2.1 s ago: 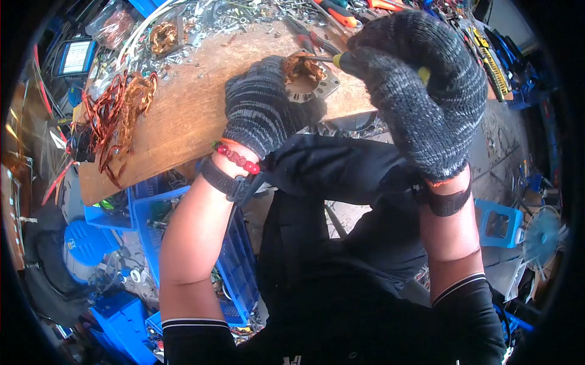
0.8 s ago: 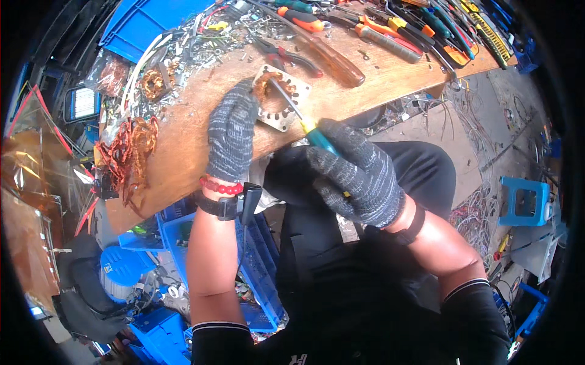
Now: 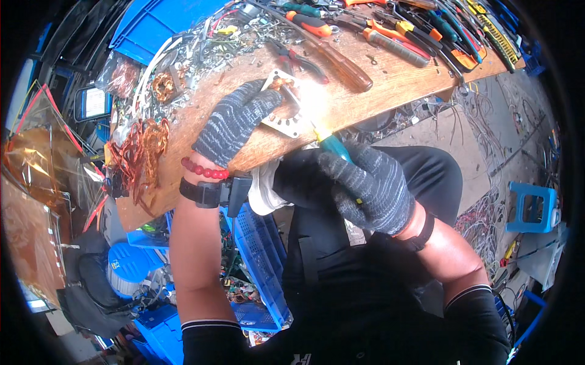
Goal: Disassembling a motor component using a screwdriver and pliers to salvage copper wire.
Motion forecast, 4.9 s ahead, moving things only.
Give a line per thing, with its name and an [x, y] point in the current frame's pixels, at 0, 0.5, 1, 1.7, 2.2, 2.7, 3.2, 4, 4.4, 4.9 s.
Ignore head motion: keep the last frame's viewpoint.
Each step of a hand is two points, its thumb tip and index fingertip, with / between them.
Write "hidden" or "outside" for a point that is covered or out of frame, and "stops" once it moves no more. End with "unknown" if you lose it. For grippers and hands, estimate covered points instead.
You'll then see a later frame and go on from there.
square metal motor stator with copper windings: [286, 103] [287, 106] [288, 101] [288, 101] [300, 105] [301, 104] [303, 103] [264, 108] [252, 107] [258, 109]
green and yellow handled screwdriver: [324, 136] [325, 130] [325, 80] [338, 119] [346, 135] [346, 148] [350, 149] [344, 148] [386, 74] [346, 34]
left hand: [269, 117]/[277, 93] [282, 114]/[266, 87] [299, 118]/[283, 83] [294, 117]/[272, 82] [288, 112]/[285, 81] [308, 119]/[290, 83] [315, 112]/[294, 81] [265, 108]/[261, 89] [209, 107]/[240, 83] [223, 102]/[245, 88]
right hand: [337, 189]/[324, 158] [342, 185]/[336, 143] [359, 88]/[358, 63] [364, 161]/[366, 122] [347, 163]/[355, 144] [342, 171]/[348, 137] [339, 168]/[351, 145] [340, 171]/[354, 144] [392, 95]/[398, 72] [362, 55]/[357, 34]

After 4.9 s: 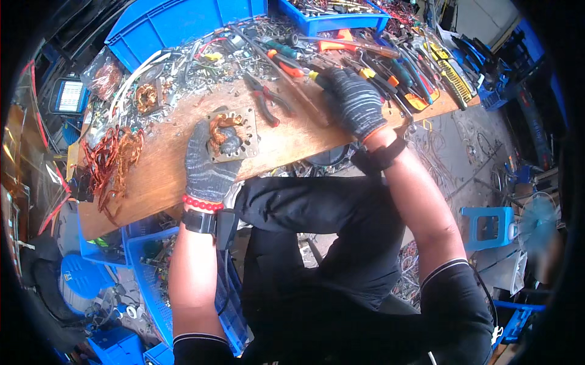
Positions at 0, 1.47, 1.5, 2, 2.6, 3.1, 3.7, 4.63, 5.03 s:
square metal motor stator with copper windings: [232, 134] [234, 135] [235, 134] [237, 134] [256, 133] [257, 134] [257, 134] [261, 124] [267, 137]
large orange-handled cutting pliers: hidden [344, 69] [343, 68] [387, 27] [359, 112] [355, 158] [323, 206] [319, 134] [376, 148]
left hand: [201, 123]/[222, 114] [193, 118]/[228, 109] [194, 118]/[228, 109] [202, 115]/[231, 109] [236, 100]/[256, 108] [238, 99]/[232, 80] [289, 240]/[292, 227] [278, 149]/[243, 102] [280, 160]/[255, 110]
right hand: [326, 95]/[325, 76] [339, 78]/[348, 73] [338, 77]/[345, 70] [380, 34]/[377, 27] [341, 128]/[335, 131] [333, 181]/[330, 177] [334, 236]/[337, 232] [324, 168]/[305, 143] [386, 203]/[353, 152]

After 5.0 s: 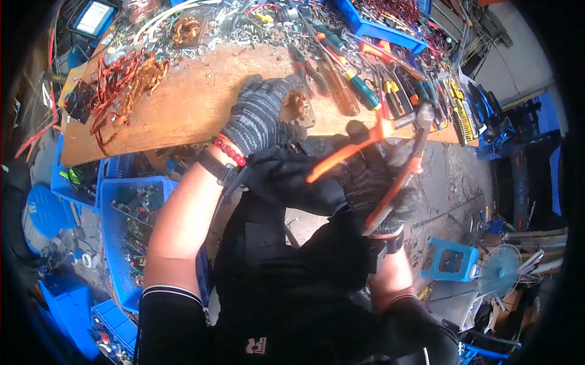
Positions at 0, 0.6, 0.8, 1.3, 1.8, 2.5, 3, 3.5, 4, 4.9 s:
square metal motor stator with copper windings: [298, 107] [303, 104] [307, 102] [311, 103] [312, 102] [281, 104] [295, 126] [303, 116] stops
large orange-handled cutting pliers: [399, 144] [346, 123] [348, 116] [350, 117] [348, 119] [347, 116] [338, 128] [358, 131] [356, 131] [350, 137]
left hand: [300, 133]/[292, 79] [307, 122]/[298, 78] [310, 123]/[299, 73] [316, 118]/[298, 67] [317, 121]/[300, 71] [306, 116]/[284, 80] [343, 130]/[358, 125] [352, 121]/[363, 123] [374, 151]/[373, 124] [372, 148]/[367, 139]
right hand: [398, 192]/[378, 142] [351, 148]/[346, 125] [355, 143]/[346, 109] [355, 150]/[345, 106] [347, 141]/[346, 108] [347, 136]/[347, 113] [340, 153]/[339, 136] [361, 173]/[356, 147] [360, 162]/[370, 127] [345, 176]/[340, 147]

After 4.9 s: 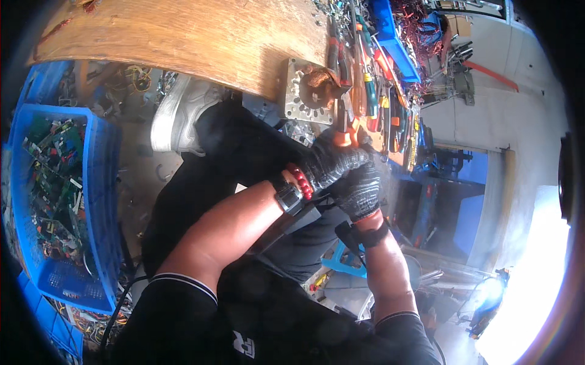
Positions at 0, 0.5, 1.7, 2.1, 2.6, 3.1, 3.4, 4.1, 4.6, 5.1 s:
square metal motor stator with copper windings: [311, 91] [326, 83] [325, 81] [338, 87] [335, 90] [325, 89] [323, 93] [315, 75] [315, 73] [321, 75]
green and yellow handled screwdriver: [368, 78] [368, 78] [368, 78] [368, 78] [368, 78] [368, 78] [368, 78] [368, 78] [362, 76] [376, 130]
large orange-handled cutting pliers: [345, 135] [355, 124] [357, 122] [350, 120] [360, 120] [351, 124] [359, 133] [387, 104] [398, 98] [398, 98]
left hand: [365, 155]/[362, 144] [374, 146]/[372, 140] [370, 158]/[359, 151] [346, 93]/[358, 62] [337, 103]/[348, 54] [312, 110]/[327, 54] [307, 110]/[328, 57] [303, 101]/[317, 39] [302, 101]/[315, 39] [316, 102]/[312, 41]
right hand: [323, 170]/[328, 140] [343, 158]/[357, 135] [330, 151]/[348, 134] [338, 143]/[350, 143] [353, 140]/[361, 138] [347, 149]/[354, 143] [350, 166]/[347, 140] [379, 113]/[387, 112] [356, 83]/[361, 78] [367, 140]/[377, 122]

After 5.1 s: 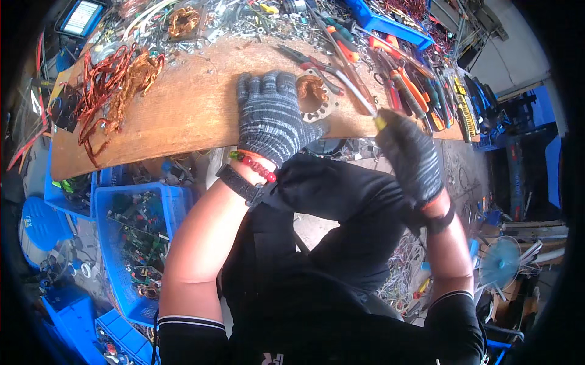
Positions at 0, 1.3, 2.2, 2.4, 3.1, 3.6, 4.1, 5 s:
square metal motor stator with copper windings: [313, 97] [303, 92] [293, 91] [295, 89] [287, 89] [300, 92] [294, 91] [295, 94]
green and yellow handled screwdriver: [380, 123] [320, 130] [345, 59] [344, 113] [351, 101] [348, 84] [347, 73] [340, 78]
left hand: [322, 122]/[288, 73] [299, 114]/[275, 68] [305, 117]/[282, 73] [305, 115]/[272, 68] [291, 112]/[272, 70] [310, 120]/[285, 70] [305, 116]/[281, 66] [294, 73]/[287, 68]
right hand: [381, 135]/[383, 113] [303, 169]/[309, 146] [386, 87]/[380, 71] [348, 146]/[341, 132] [342, 115]/[353, 86] [404, 43]/[400, 33] [342, 108]/[347, 83] [298, 107]/[315, 84]

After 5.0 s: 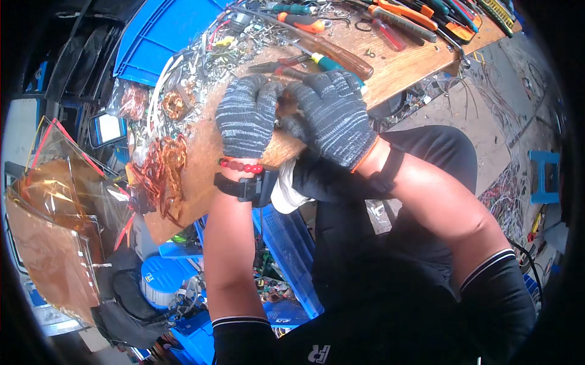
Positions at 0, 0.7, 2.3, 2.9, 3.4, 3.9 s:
square metal motor stator with copper windings: [285, 105] [282, 96] [293, 113] [295, 112] [297, 125] [308, 120]
left hand: [273, 87]/[268, 84] [266, 81]/[264, 87] [316, 123]/[269, 90] [318, 123]/[259, 89] [321, 127]/[275, 96] [319, 128]/[288, 105]
right hand: [292, 116]/[292, 86] [292, 117]/[292, 88] [288, 98]/[279, 81] [314, 116]/[298, 90] [305, 129]/[307, 110] [320, 140]/[317, 126]

